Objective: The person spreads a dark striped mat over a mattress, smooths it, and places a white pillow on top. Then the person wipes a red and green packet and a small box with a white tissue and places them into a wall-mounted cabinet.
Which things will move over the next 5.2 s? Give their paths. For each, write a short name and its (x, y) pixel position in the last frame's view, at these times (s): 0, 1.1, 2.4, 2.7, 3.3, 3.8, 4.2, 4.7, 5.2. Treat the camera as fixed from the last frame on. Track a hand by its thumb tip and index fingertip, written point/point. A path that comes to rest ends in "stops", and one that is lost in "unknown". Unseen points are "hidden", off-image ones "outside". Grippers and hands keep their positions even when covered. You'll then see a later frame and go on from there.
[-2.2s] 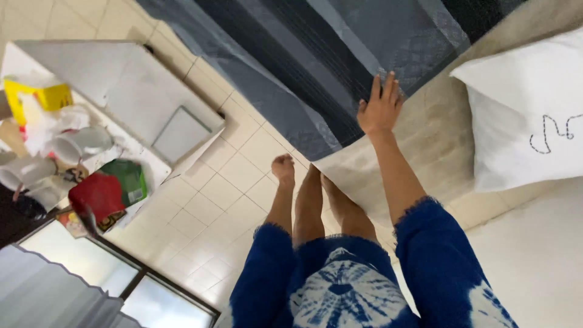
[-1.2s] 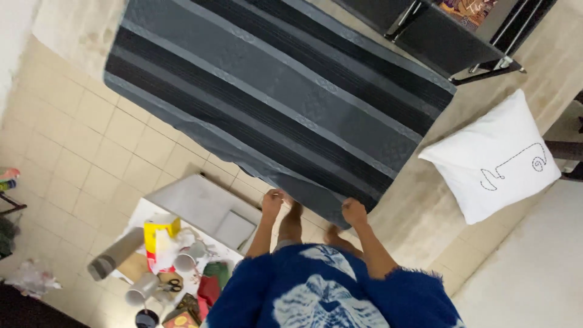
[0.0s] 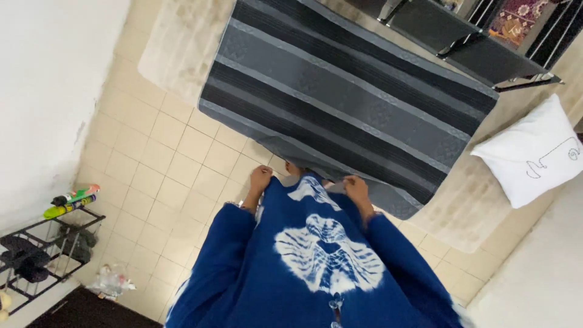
dark striped mat: (342, 100) (342, 100) (342, 100) (342, 100) (280, 104) (270, 91) (264, 98) (259, 69) (265, 73)
left hand: (271, 167)/(272, 167) (148, 124)/(151, 125) (144, 5)/(149, 7) outside outside outside (219, 21)/(232, 19) (217, 59)/(226, 55) (198, 72)/(206, 66)
right hand: (344, 180)/(344, 178) (219, 129)/(222, 127) (178, 59)/(181, 59) (217, 9)/(221, 10) outside outside (202, 76)/(216, 82) (199, 108)/(203, 108) (192, 102)/(191, 108)

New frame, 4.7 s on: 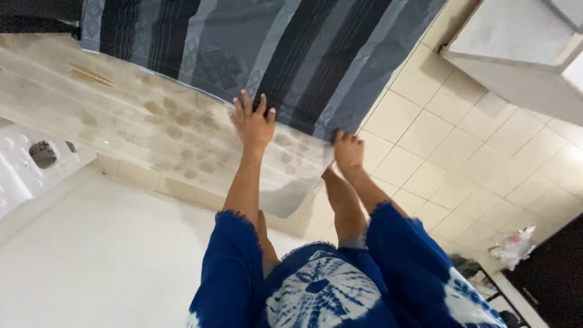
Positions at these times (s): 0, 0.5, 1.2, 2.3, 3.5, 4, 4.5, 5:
dark striped mat: (269, 50) (278, 41) outside outside outside outside outside outside
left hand: (274, 111)/(264, 97) (293, 140)/(282, 128) outside outside outside outside outside outside
right hand: (343, 139)/(342, 134) (339, 149)/(346, 150) outside outside outside outside outside outside

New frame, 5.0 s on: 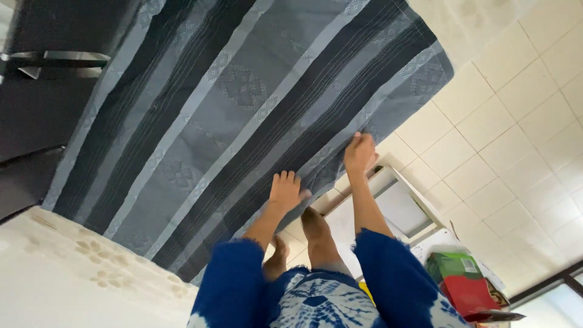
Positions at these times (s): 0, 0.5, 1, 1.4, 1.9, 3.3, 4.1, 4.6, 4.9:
dark striped mat: (232, 123) (230, 130) (231, 135) (226, 148) (203, 173) (240, 157) stops
left hand: (311, 194)/(296, 180) (302, 200)/(297, 192) (285, 236)/(283, 226) (262, 262)/(260, 257) (242, 269)/(232, 258) (212, 311)/(213, 304) (292, 263)/(295, 258) (407, 213)/(400, 209) (431, 157)/(425, 157)
right hand: (357, 134)/(360, 139) (365, 147)/(365, 156) (357, 167)/(364, 170) (294, 206)/(301, 209) (291, 214)/(291, 215) (348, 236)/(349, 229) (470, 138)/(462, 138) (518, 47)/(515, 49) (500, 31)/(495, 34)

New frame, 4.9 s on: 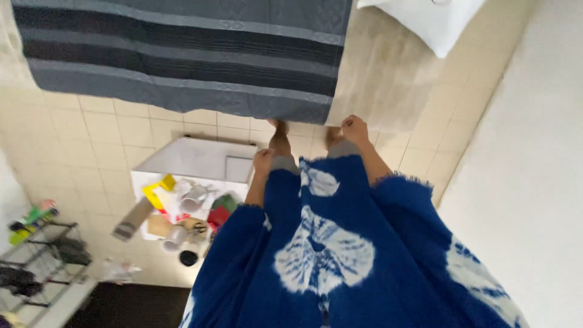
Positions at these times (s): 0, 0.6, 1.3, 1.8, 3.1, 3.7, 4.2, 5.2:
dark striped mat: (187, 50) (266, 74) (247, 51) (226, 19) (236, 39) stops
left hand: (273, 150)/(272, 149) (312, 118)/(313, 128) (318, 129)/(316, 131) (339, 86)/(326, 80) (340, 136)/(340, 131) (329, 233)/(329, 230) (339, 286)/(338, 281) outside
right hand: (345, 124)/(344, 124) (331, 78)/(342, 73) (342, 43)/(352, 39) outside (341, 96)/(346, 78) (388, 159)/(389, 154) (340, 192)/(340, 187) (225, 281)/(230, 270)

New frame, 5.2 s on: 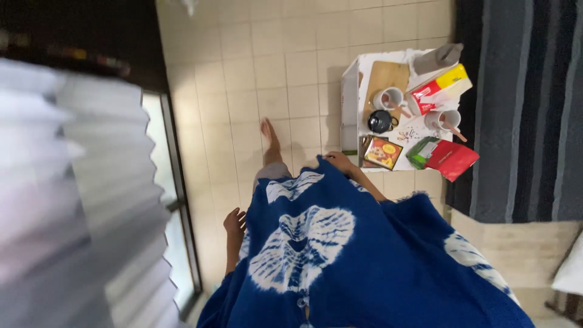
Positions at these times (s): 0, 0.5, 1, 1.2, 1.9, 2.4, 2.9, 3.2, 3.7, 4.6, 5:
dark striped mat: (521, 105) (521, 105) (521, 105) (521, 105) (521, 105) (521, 105) (496, 28) (508, 20) (510, 22) (493, 29) (501, 31)
left hand: (238, 207)/(237, 208) (210, 37)/(208, 40) outside outside outside outside outside outside outside outside outside
right hand: (320, 155)/(321, 156) (324, 108)/(321, 115) (361, 11)/(359, 18) (360, 4)/(360, 11) outside/(354, 0) outside outside outside outside outside outside

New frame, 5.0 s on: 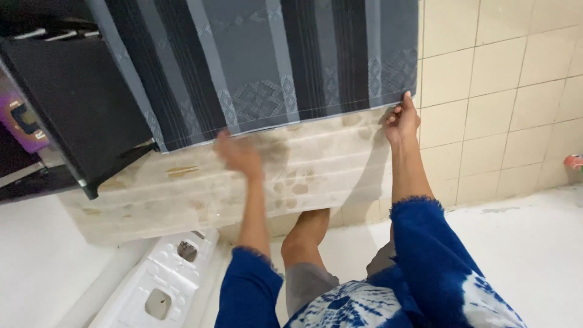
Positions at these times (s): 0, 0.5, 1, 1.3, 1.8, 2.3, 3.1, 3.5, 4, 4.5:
dark striped mat: (264, 64) (239, 51) outside stops
left hand: (242, 135)/(223, 131) (306, 140)/(286, 119) (388, 195)/(377, 190) (425, 178)/(411, 173) (419, 154)/(404, 149) outside outside outside unknown
right hand: (407, 92)/(403, 104) (389, 119)/(389, 123) (552, 196)/(545, 204) (563, 192)/(558, 194) (534, 70)/(519, 66) outside unknown

